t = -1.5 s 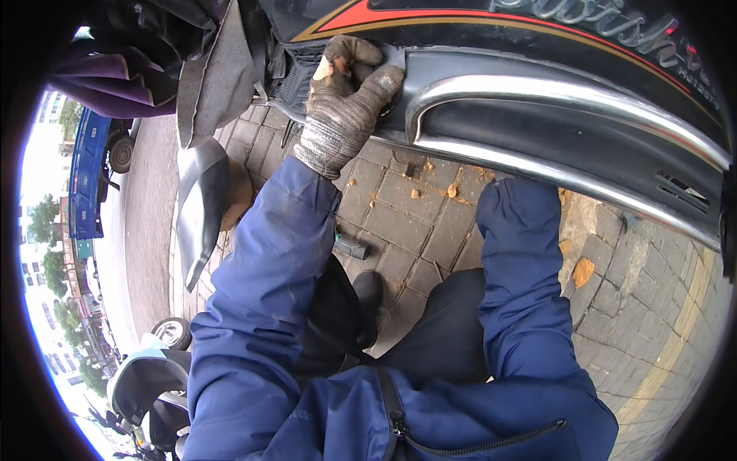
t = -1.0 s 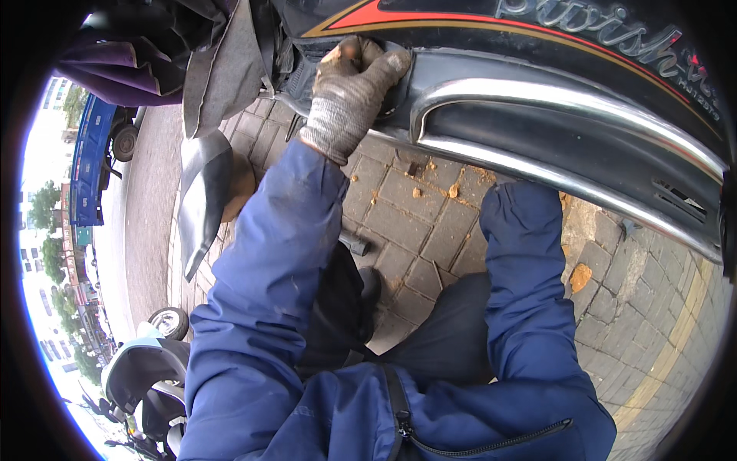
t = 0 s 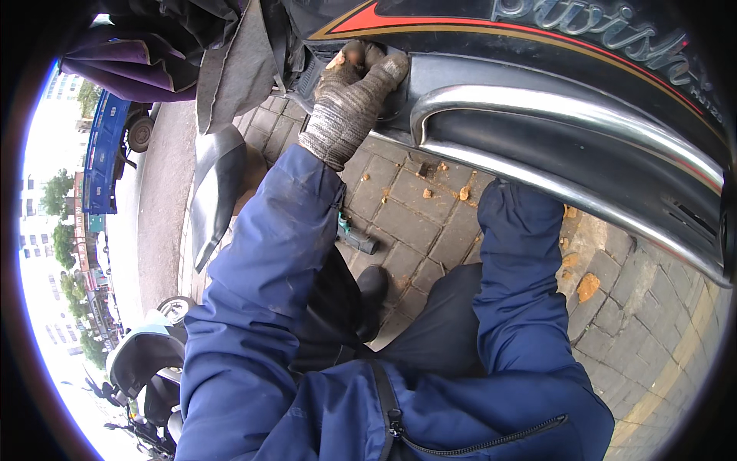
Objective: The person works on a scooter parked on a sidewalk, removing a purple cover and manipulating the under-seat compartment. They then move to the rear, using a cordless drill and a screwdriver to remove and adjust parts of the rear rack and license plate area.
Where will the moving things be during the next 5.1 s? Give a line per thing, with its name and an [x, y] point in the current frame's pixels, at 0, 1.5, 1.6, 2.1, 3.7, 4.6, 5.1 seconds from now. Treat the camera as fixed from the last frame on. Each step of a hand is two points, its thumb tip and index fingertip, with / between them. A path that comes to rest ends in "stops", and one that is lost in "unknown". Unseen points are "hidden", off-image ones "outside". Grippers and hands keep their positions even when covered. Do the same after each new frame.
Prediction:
left hand: [407, 68]/[383, 71] [420, 107]/[408, 68] [400, 106]/[384, 74] [368, 95]/[369, 89] [360, 84]/[372, 69] [327, 92]/[359, 72] [376, 93]/[365, 73]

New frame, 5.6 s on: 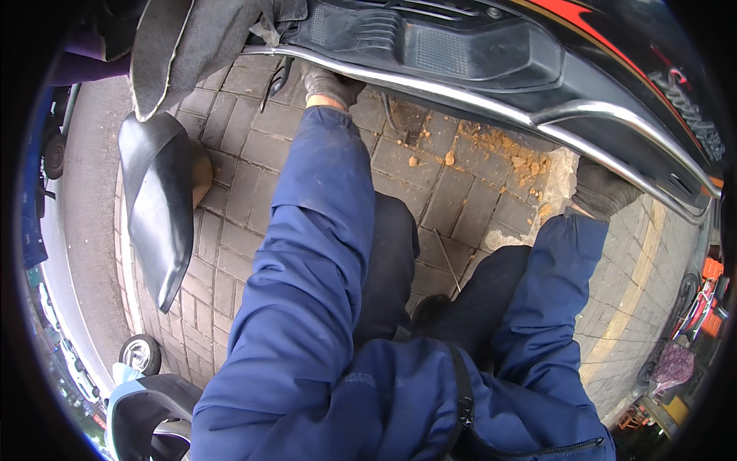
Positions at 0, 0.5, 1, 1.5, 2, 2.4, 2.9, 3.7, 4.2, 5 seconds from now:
left hand: [355, 52]/[338, 48] [214, 53]/[239, 54] [272, 48]/[288, 65] [267, 55]/[283, 43] [294, 46]/[317, 31] [300, 48]/[310, 49] [324, 51]/[356, 47] [324, 52]/[354, 46] [328, 52]/[343, 48] [335, 52]/[357, 41]
right hand: [652, 170]/[638, 136] [640, 164]/[634, 122] [634, 150]/[616, 112] [644, 164]/[631, 130] [628, 153]/[612, 123] [624, 144]/[612, 119] [631, 143]/[618, 114] [628, 151]/[602, 114] [593, 137]/[570, 127] [283, 41]/[323, 47]

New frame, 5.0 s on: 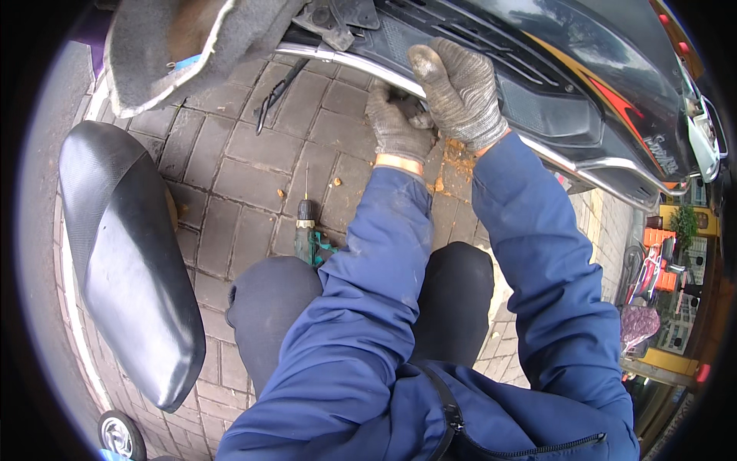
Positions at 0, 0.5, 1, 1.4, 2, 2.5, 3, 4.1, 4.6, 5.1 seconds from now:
long red-handled screwdriver: hidden hidden hidden hidden hidden hidden hidden hidden [536, 270] [513, 89]
left hand: [384, 75]/[408, 68] [384, 76]/[397, 88] [384, 78]/[396, 88] [391, 77]/[399, 88] [382, 78]/[392, 81] [376, 74]/[393, 84] [381, 78]/[402, 77] [336, 71]/[363, 61] [373, 74]/[390, 87] [381, 82]/[395, 90]
right hand: [410, 52]/[417, 71] [419, 38]/[415, 49] [339, 6]/[348, 27] outside/[366, 13] outside/[373, 17] [426, 70]/[430, 64] [412, 71]/[426, 41] [455, 321]/[455, 314] [565, 312]/[566, 304] [603, 166]/[599, 123]

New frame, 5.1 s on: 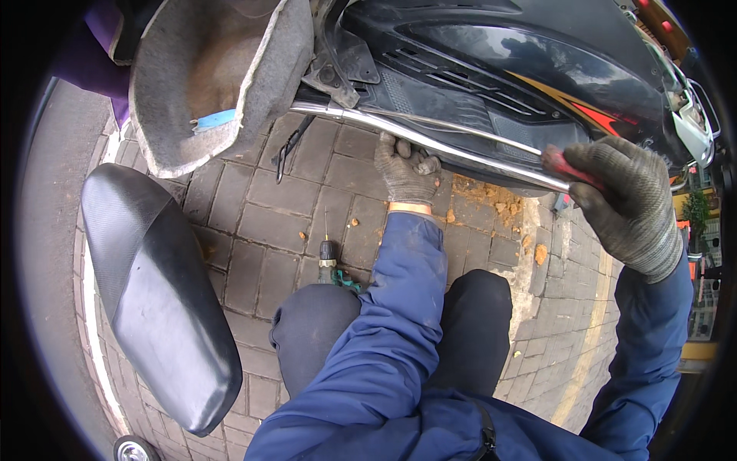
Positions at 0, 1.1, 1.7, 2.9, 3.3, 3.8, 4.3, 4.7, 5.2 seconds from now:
long red-handled screwdriver: [495, 138] [444, 125] [408, 64] [431, 67] [480, 47] [406, 236] [394, 240] [364, 241] [447, 118]
left hand: [386, 130]/[400, 137] [391, 131]/[397, 135] [418, 121]/[415, 123] [422, 118]/[412, 118] [419, 120]/[412, 119] [424, 123]/[417, 121] [421, 120]/[414, 117] stops
right hand: [583, 189]/[575, 152] [535, 135]/[513, 116] [453, 52]/[462, 40] outside [608, 19]/[576, 16] [417, 404]/[438, 385] [397, 390]/[384, 383] [380, 378]/[362, 375] [644, 125]/[640, 112]

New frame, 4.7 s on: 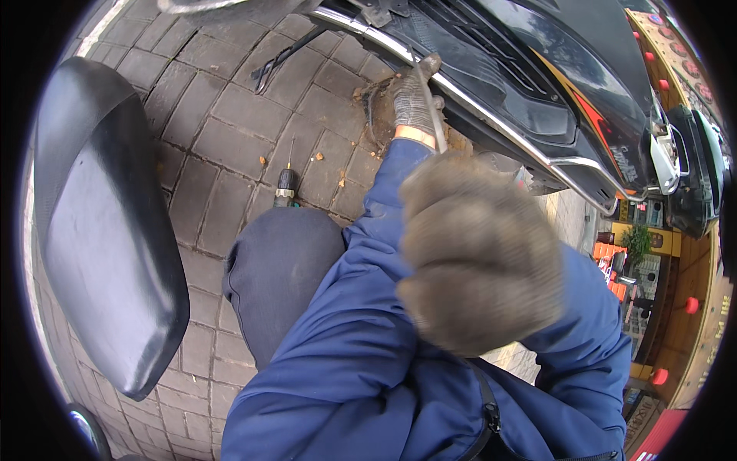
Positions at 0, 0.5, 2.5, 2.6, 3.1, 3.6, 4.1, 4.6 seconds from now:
long red-handled screwdriver: [434, 115] [521, 48] [523, 64] [524, 70] [525, 95] [522, 115] [570, 177] [449, 209]
right hand: [407, 295]/[407, 282] [666, 98]/[660, 95] [654, 139]/[658, 141] [650, 149]/[655, 155] [635, 181]/[634, 188] [611, 203]/[610, 206] [652, 236]/[642, 236] [484, 186]/[476, 192]

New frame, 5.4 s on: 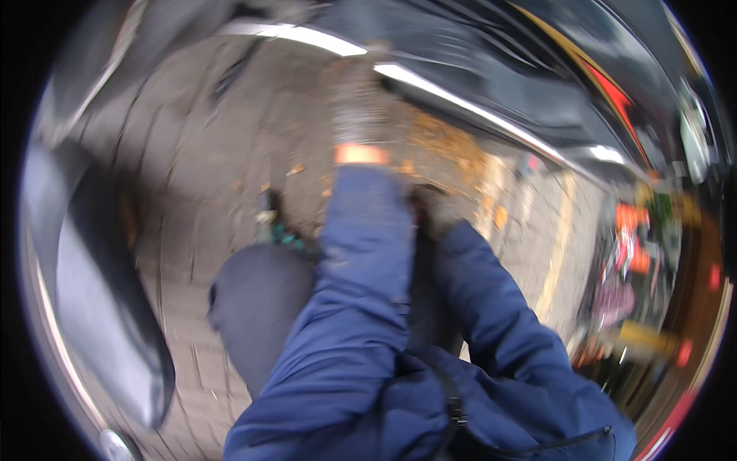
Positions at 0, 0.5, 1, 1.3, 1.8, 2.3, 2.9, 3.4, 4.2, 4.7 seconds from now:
teal cordless drill: [274, 227] [274, 227] [274, 227] [274, 227] [270, 242] [280, 233] [325, 219] [343, 196] [333, 167] [327, 161]
long red-handled screwdriver: [408, 225] [394, 225] [424, 237] hidden hidden hidden hidden hidden hidden hidden
left hand: [380, 51]/[374, 58] [354, 37]/[362, 38] [351, 82]/[364, 98] [428, 172]/[411, 174] [307, 167]/[280, 156] [263, 127]/[237, 121] [321, 81]/[328, 84] [337, 58]/[341, 67] [342, 49]/[346, 48] [322, 34]/[325, 22]
right hand: [406, 198]/[409, 204] [400, 187]/[396, 194] [469, 193]/[464, 197] [442, 207]/[445, 201] [289, 261]/[287, 220] [308, 250]/[300, 213] [346, 237]/[345, 180] [353, 223]/[363, 169] [357, 192]/[358, 149] [349, 190]/[356, 146]

